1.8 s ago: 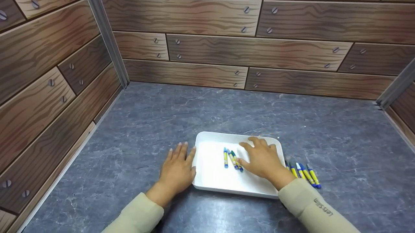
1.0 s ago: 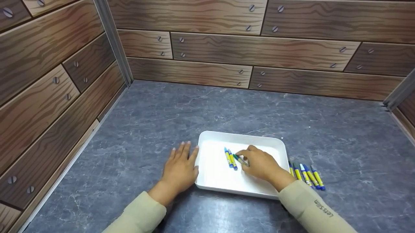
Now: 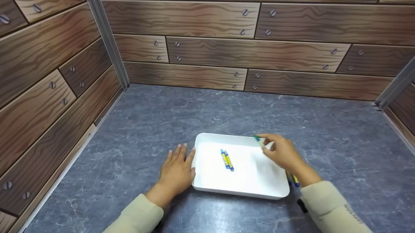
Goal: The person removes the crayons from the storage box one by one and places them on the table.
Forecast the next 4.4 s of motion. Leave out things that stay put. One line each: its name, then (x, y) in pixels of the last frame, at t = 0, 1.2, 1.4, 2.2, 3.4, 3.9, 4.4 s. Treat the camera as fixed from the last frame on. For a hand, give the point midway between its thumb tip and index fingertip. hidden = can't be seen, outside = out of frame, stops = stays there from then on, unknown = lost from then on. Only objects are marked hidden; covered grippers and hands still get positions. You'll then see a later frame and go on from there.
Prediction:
green crayon with yellow wrapper: (261, 142) (317, 170) (316, 173) (319, 177) stops
right hand: (264, 145) (319, 170) (320, 174) (316, 155) (251, 145) (239, 153) (234, 158)

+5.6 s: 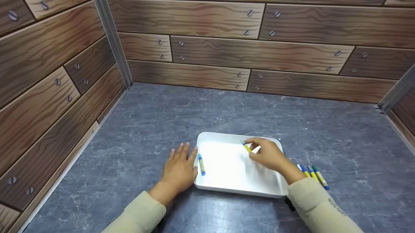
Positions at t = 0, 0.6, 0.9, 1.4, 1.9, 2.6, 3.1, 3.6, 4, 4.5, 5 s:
gray crayon with yellow wrapper: (247, 148) (292, 149) (313, 157) (326, 171) (325, 176) stops
right hand: (253, 150) (296, 151) (317, 160) (329, 174) (330, 179) (320, 147) (285, 133) (249, 137) (227, 144) (212, 153) (207, 159)

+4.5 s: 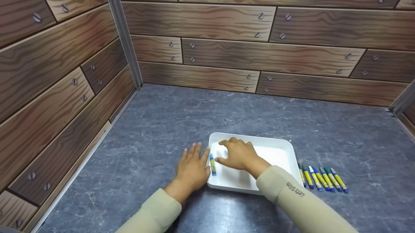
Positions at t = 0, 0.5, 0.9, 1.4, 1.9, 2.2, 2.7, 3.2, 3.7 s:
light blue crayon with yellow wrapper: (213, 165) (213, 165) (216, 164) (222, 158) (244, 143) (267, 140) (308, 151) (340, 170) (346, 180)
right hand: (223, 153) (218, 159) (220, 163) (226, 159) (249, 144) (271, 141) (311, 152) (343, 172) (351, 181)

